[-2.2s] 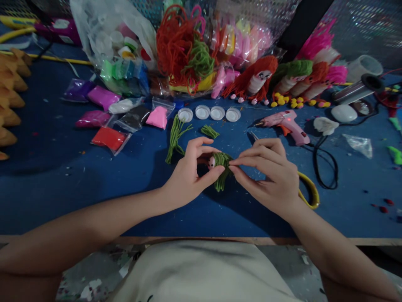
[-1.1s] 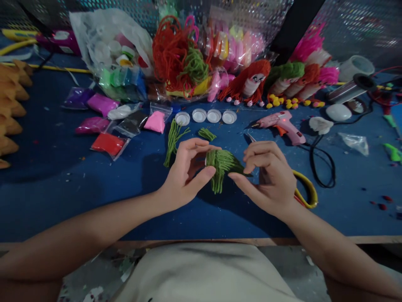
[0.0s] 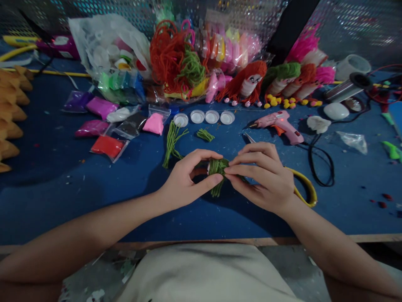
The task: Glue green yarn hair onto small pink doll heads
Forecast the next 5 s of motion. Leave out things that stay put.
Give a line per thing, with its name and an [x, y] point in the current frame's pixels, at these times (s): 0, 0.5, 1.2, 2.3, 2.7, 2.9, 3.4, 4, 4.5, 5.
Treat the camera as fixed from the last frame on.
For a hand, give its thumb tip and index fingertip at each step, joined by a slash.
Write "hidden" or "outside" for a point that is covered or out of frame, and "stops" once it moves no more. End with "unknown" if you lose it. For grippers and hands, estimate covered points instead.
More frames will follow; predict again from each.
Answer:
small doll with green yarn hair: [216, 169] [213, 169] [212, 167] [200, 157] [203, 172] [203, 173] [201, 161] [205, 163] [210, 167] [213, 167]
left hand: [221, 178]/[223, 160] [219, 175]/[221, 161] [215, 168]/[213, 158] [193, 149]/[207, 136] [201, 171]/[213, 141] [203, 175]/[214, 145] [199, 159]/[205, 136] [206, 163]/[208, 145] [222, 177]/[214, 156] [226, 180]/[215, 159]
right hand: [229, 173]/[225, 175] [227, 175]/[223, 176] [259, 163]/[255, 169] [304, 127]/[282, 145] [230, 161]/[220, 159] [259, 136]/[248, 138] [257, 107]/[256, 116] [243, 133]/[234, 136] [225, 171]/[222, 169] [226, 171]/[221, 171]

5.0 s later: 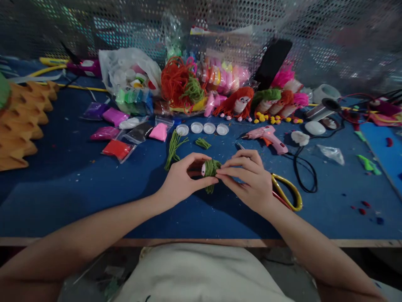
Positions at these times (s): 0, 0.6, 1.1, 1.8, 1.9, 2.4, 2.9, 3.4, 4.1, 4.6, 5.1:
small doll with green yarn hair: [209, 169] [207, 167] [209, 165] [211, 178] [212, 177] [212, 179] [212, 178] [213, 175] [208, 176] [210, 180] [200, 164]
left hand: [220, 181]/[211, 163] [218, 177]/[208, 163] [211, 166]/[209, 154] [220, 181]/[217, 170] [219, 184]/[217, 167] [213, 177]/[215, 173] [213, 177]/[214, 167] [213, 179]/[212, 172] [207, 174]/[202, 176] [205, 176]/[203, 177] [204, 168]/[203, 168]
right hand: [220, 173]/[215, 172] [223, 179]/[211, 173] [231, 173]/[226, 150] [221, 176]/[215, 174] [223, 175]/[217, 173] [221, 172]/[215, 171] [221, 170]/[214, 168] [223, 170]/[218, 169] [227, 181]/[215, 176] [212, 193]/[211, 193] [231, 178]/[224, 175]

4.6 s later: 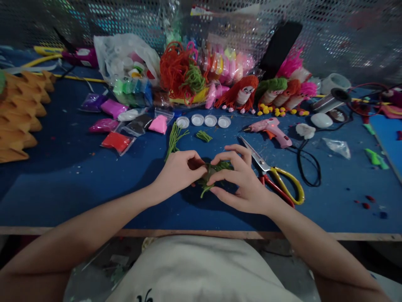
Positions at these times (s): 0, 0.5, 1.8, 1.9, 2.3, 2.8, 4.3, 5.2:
small doll with green yarn hair: [210, 173] [201, 157] [206, 163] [206, 164] [204, 160] [214, 167] [212, 162] [215, 163]
left hand: [206, 169]/[203, 170] [205, 161]/[203, 160] [214, 168]/[200, 166] [214, 170]/[201, 167] [206, 171]/[195, 160] [214, 174]/[210, 156] [221, 178]/[210, 149] [221, 182]/[212, 147]
right hand: [212, 186]/[211, 186] [232, 170]/[225, 167] [223, 189]/[215, 188] [221, 189]/[214, 188] [218, 182]/[214, 185] [232, 164]/[231, 164] [221, 176]/[217, 177] [218, 197]/[212, 182]

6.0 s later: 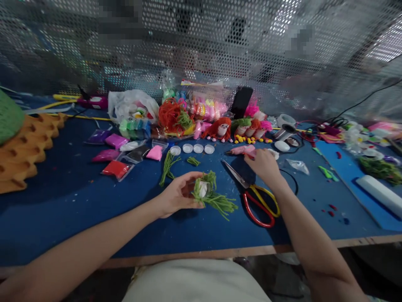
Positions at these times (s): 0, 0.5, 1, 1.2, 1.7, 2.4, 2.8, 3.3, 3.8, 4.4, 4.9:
small doll with green yarn hair: [203, 188] [203, 185] [207, 193] [207, 192] [208, 193] [208, 192] [208, 192] [208, 190] [207, 187] [208, 193] [209, 194]
pink hot glue gun: [246, 151] [262, 145] [249, 176] [247, 179] [245, 178] [248, 179] [247, 176] [253, 177] [250, 155] [244, 157] [244, 157]
left hand: [205, 209]/[205, 177] [203, 205]/[206, 170] [208, 211]/[211, 171] [209, 210]/[211, 170] [208, 212]/[211, 171] [208, 209]/[211, 171] [208, 212]/[211, 171] [210, 204]/[209, 171] [209, 194]/[205, 169] [214, 201]/[206, 169] [214, 203]/[208, 171]
right hand: [246, 155]/[252, 155] [254, 153]/[263, 143] [234, 175]/[237, 165] [233, 176]/[236, 168] [238, 174]/[237, 166] [239, 174]/[239, 164] [245, 170]/[241, 163] [245, 169]/[250, 156] [250, 159]/[254, 152] [218, 191]/[212, 192] [218, 192]/[216, 193]

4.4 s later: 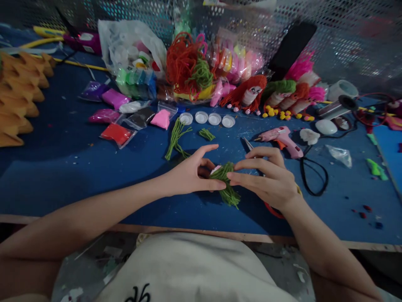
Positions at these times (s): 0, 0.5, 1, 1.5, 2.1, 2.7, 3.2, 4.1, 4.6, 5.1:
left hand: [227, 186]/[220, 145] [227, 188]/[222, 148] [227, 191]/[223, 150] stops
right hand: [233, 175]/[227, 176] [233, 176]/[232, 178] [232, 182]/[225, 177] [232, 181]/[230, 182] [229, 185]/[227, 183] [227, 180]/[226, 182] stops

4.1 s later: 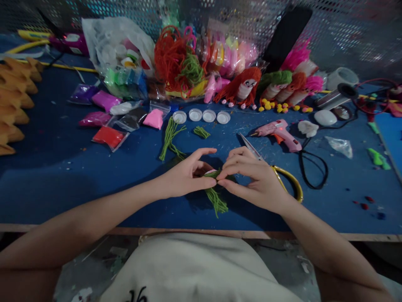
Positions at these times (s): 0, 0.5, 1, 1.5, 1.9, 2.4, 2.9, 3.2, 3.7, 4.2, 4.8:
small doll with green yarn hair: [212, 175] [211, 175] [212, 173] [212, 173] [216, 175] [219, 174] [220, 179] stops
left hand: [218, 183]/[218, 152] [217, 187]/[219, 152] [219, 184]/[218, 151] [218, 186]/[217, 155] [221, 182]/[220, 156] [223, 180]/[219, 154] [227, 188]/[222, 158] [226, 184]/[221, 160] [226, 181]/[219, 157] [227, 193]/[221, 160] [225, 190]/[222, 159]
right hand: [219, 180]/[219, 182] [220, 183]/[217, 183] [222, 180]/[218, 181] [222, 182]/[218, 181] [224, 182]/[220, 182] [231, 177]/[225, 184] [234, 189]/[226, 191] [234, 190]/[225, 188] [230, 178]/[224, 184] [232, 188]/[225, 192] [232, 183]/[222, 187]

